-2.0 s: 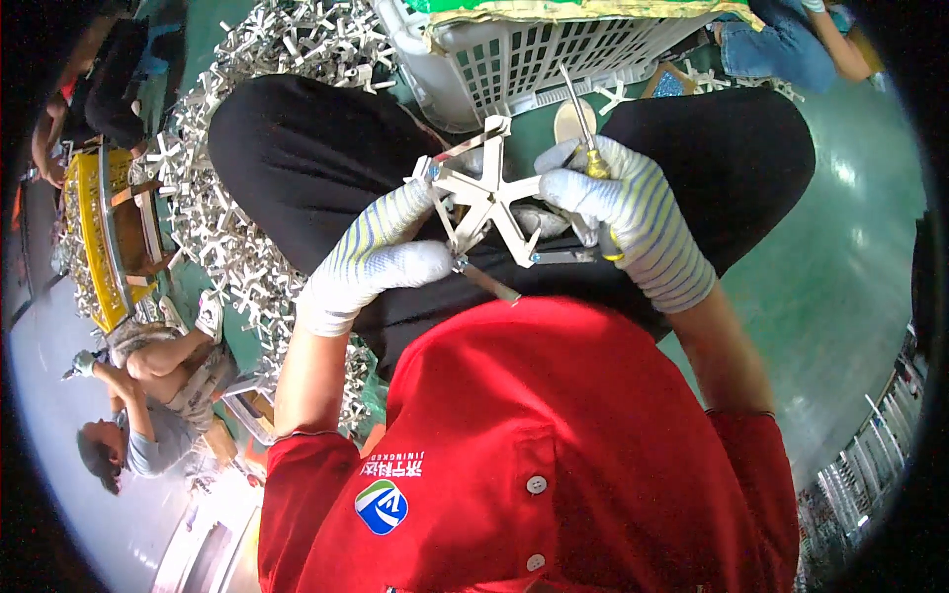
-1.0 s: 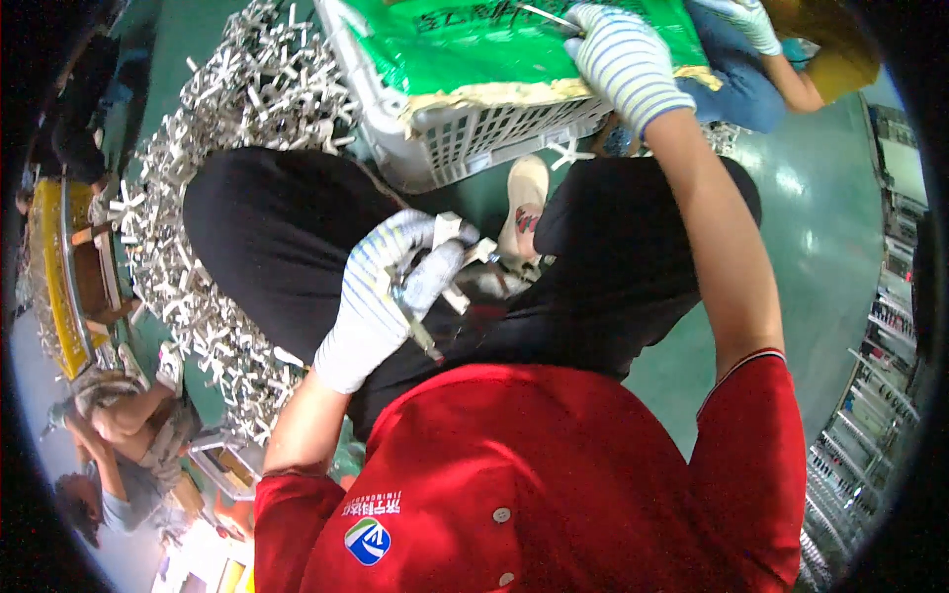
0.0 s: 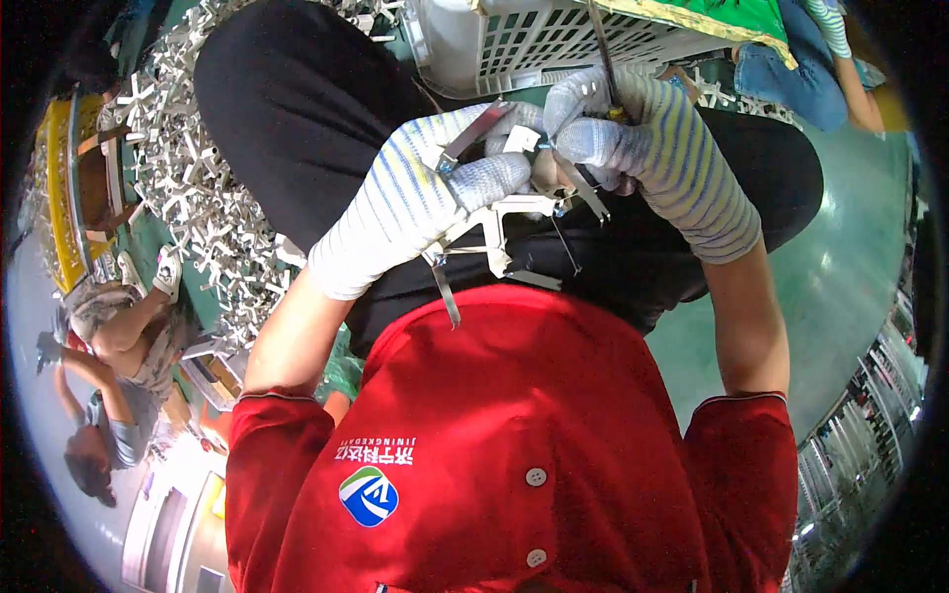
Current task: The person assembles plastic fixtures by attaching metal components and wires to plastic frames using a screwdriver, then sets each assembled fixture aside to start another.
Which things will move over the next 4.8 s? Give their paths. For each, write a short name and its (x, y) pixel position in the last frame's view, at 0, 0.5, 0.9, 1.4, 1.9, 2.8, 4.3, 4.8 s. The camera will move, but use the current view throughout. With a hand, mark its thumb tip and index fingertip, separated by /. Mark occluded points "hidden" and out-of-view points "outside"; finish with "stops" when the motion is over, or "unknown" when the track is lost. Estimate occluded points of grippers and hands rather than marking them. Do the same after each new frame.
white five-arm plastic frame: (486, 208) (476, 225) (466, 228) (462, 228) (451, 234) (448, 244) (451, 230) (447, 226)
yellow-handled screwdriver: (615, 111) (587, 124) (578, 133) (606, 147) (631, 168) (610, 217) (577, 181) (591, 176)
metal strip clip with screw: (571, 170) (552, 191) (540, 185) (529, 179) (509, 188) (508, 197) (500, 166) (494, 161)
left hand: (518, 173)/(518, 134) (511, 190)/(512, 160) (507, 189)/(506, 163) (496, 177)/(501, 155) (482, 187)/(493, 168) (479, 191)/(493, 175) (479, 178)/(484, 157) (466, 181)/(474, 156)
right hand: (558, 138)/(559, 130) (534, 150)/(533, 135) (521, 159)/(524, 143) (581, 142)/(557, 125) (665, 214)/(634, 138) (630, 248)/(602, 206) (585, 196)/(572, 165) (611, 196)/(582, 155)

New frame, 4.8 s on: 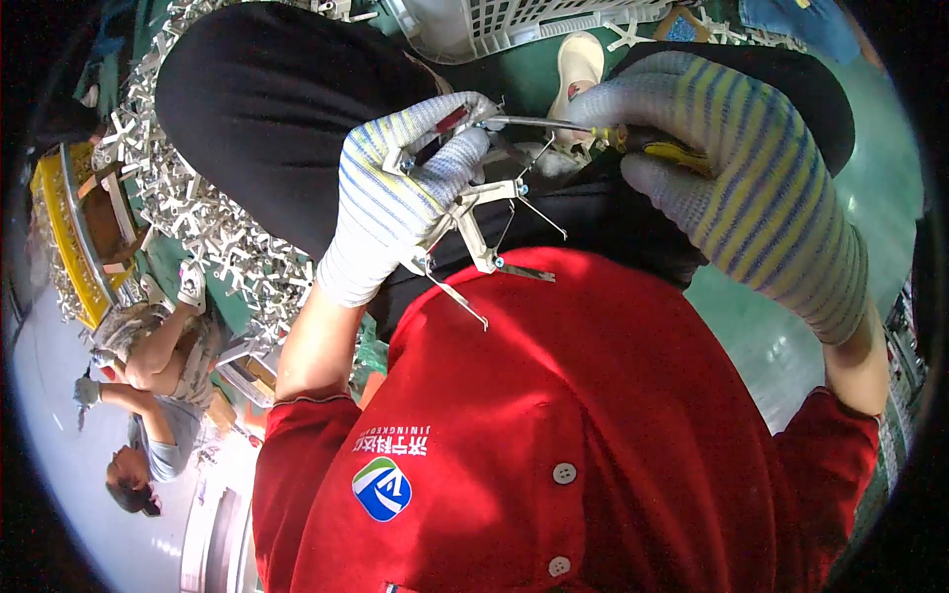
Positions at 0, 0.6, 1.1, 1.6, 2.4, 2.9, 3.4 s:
yellow-handled screwdriver: (612, 136) (597, 134) (585, 145) (591, 136) (592, 126) (577, 139) (576, 145)
left hand: (473, 153)/(478, 125) (468, 144)/(475, 119) (479, 163)/(492, 143) (484, 158)/(492, 136) (491, 147)/(495, 125) (477, 158)/(508, 114) (474, 161)/(514, 96)
right hand: (638, 157)/(599, 113) (634, 164)/(581, 127) (626, 157)/(588, 130) (598, 155)/(583, 149) (575, 116)/(583, 123) (580, 145)/(587, 138) (602, 162)/(586, 128)

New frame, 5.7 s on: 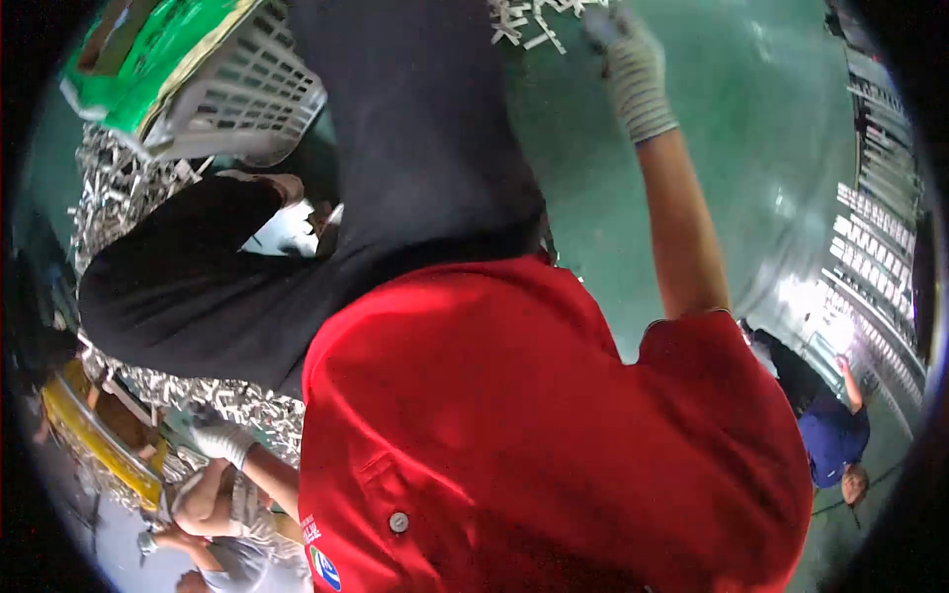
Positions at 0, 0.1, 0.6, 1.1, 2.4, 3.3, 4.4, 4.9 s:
yellow-handled screwdriver: hidden hidden (494, 134) (593, 47) (326, 16) outside outside (212, 44)
white five-arm plastic frame: hidden hidden (463, 146) outside (130, 171) (151, 166) (175, 169) (200, 212)
metal strip clip with screw: hidden hidden hidden hidden hidden hidden outside (229, 128)
left hand: (187, 414)/(180, 405) (135, 373)/(129, 361) (175, 204)/(159, 165) (318, 128)/(253, 29) (123, 145)/(134, 108) (145, 135)/(162, 115) (171, 144)/(171, 114) (188, 170)/(196, 130)
right hand: (594, 34)/(589, 17) (590, 108)/(586, 96) (476, 130)/(485, 137) (562, 27)/outside outside outside outside (200, 105)/(209, 68)

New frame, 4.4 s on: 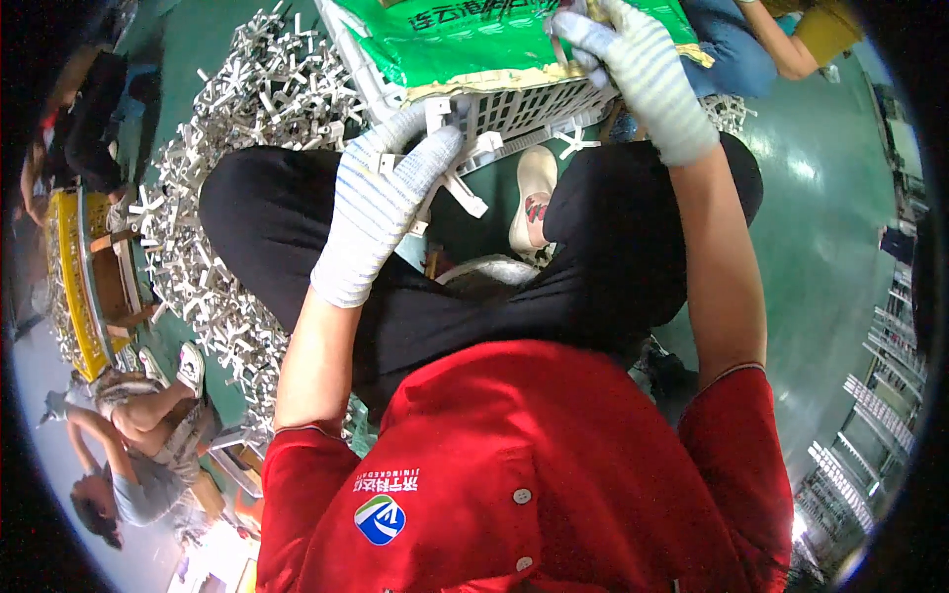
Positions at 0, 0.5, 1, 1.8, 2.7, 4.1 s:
yellow-handled screwdriver: (601, 15) (552, 109) (550, 138) (533, 201) (544, 270) (531, 266)
white five-arm plastic frame: (440, 166) (472, 226) (475, 252) (465, 294) (428, 316) (432, 316)
metal strip clip with screw: (559, 44) (525, 181) (528, 204) (503, 239) (463, 265) (472, 279)
left hand: (458, 147)/(460, 118) (493, 192)/(493, 157) (504, 221)/(506, 191) (485, 249)/(485, 227) (439, 263)/(450, 247) (456, 274)/(456, 259)
right hand: (569, 31)/(571, 28) (522, 149)/(523, 115) (514, 170)/(527, 161) (491, 236)/(504, 214) (549, 289)/(543, 258) (529, 275)/(525, 244)

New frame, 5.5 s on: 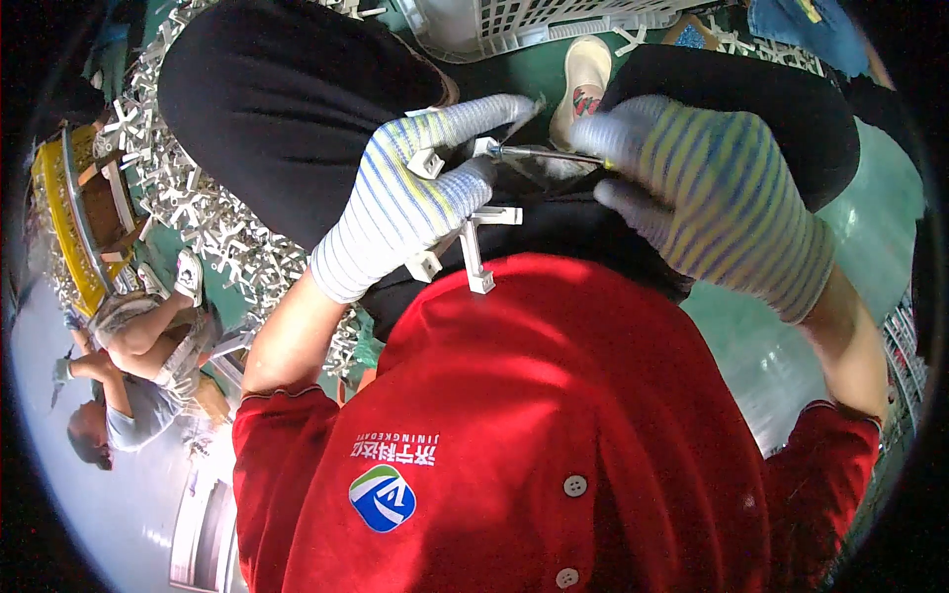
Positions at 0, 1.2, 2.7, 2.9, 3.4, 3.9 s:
yellow-handled screwdriver: (609, 163) (599, 176) hidden outside outside (634, 59)
white five-arm plastic frame: (464, 218) (456, 219) (515, 109) (512, 106) (500, 113) (515, 175)
metal strip clip with screw: (513, 156) (500, 162) (581, 123) (584, 112) (586, 108) (591, 202)
left hand: (480, 165)/(510, 117) (462, 179)/(517, 110) (532, 98)/(539, 71) (535, 90)/(535, 72) (519, 67)/(537, 46) (554, 125)/(572, 104)
right hand: (617, 180)/(597, 132) (603, 192)/(578, 187) unknown

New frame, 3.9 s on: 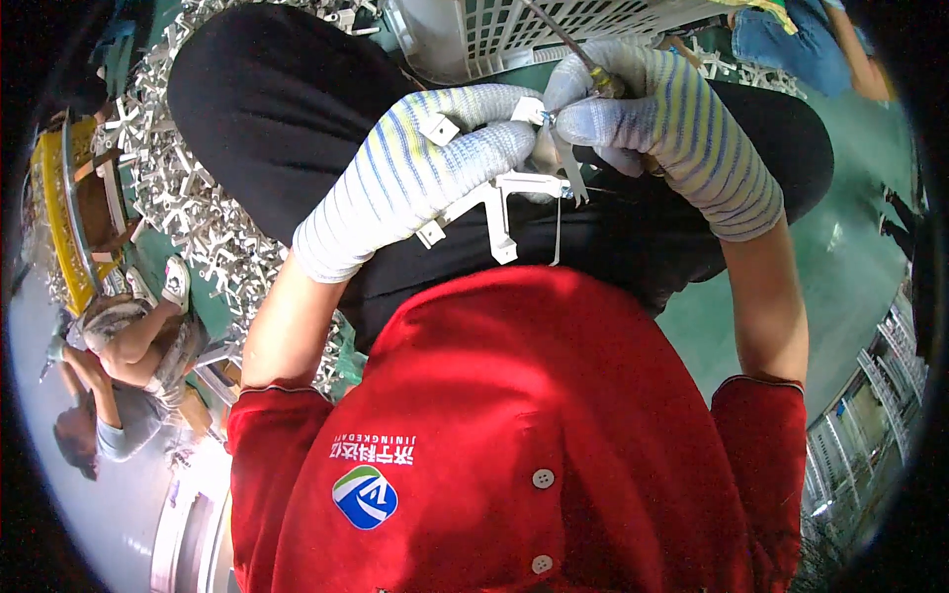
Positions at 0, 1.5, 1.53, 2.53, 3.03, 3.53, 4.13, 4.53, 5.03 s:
yellow-handled screwdriver: (602, 80) (580, 123) (578, 122) (563, 100) (577, 108) (588, 176) (589, 169) (560, 151) (574, 175)
white five-arm plastic frame: (491, 187) (478, 220) (479, 219) (461, 206) (450, 201) stops
metal strip clip with screw: (560, 212) (537, 242) (535, 241) (527, 219) (521, 210) (521, 208) (521, 210) (517, 207) (500, 201)
metal strip clip with screw: (565, 153) (547, 191) (546, 190) (514, 165) (490, 150) (488, 149) (488, 148) (489, 148) (486, 134)
left hand: (526, 141)/(545, 123) (517, 184)/(524, 169) (516, 183)/(523, 167) (491, 157)/(497, 134) (470, 144)/(487, 125) (466, 136)/(486, 116) (463, 134)/(483, 114) (465, 138)/(482, 120) (466, 151)/(482, 106)
right hand: (576, 113)/(558, 97) (552, 163)/(542, 145) (549, 160)/(538, 141) (531, 146)/(519, 120) (560, 137)/(541, 111) (603, 200)/(570, 147) (606, 195)/(572, 143) (615, 195)/(558, 140) (576, 188)/(558, 167)

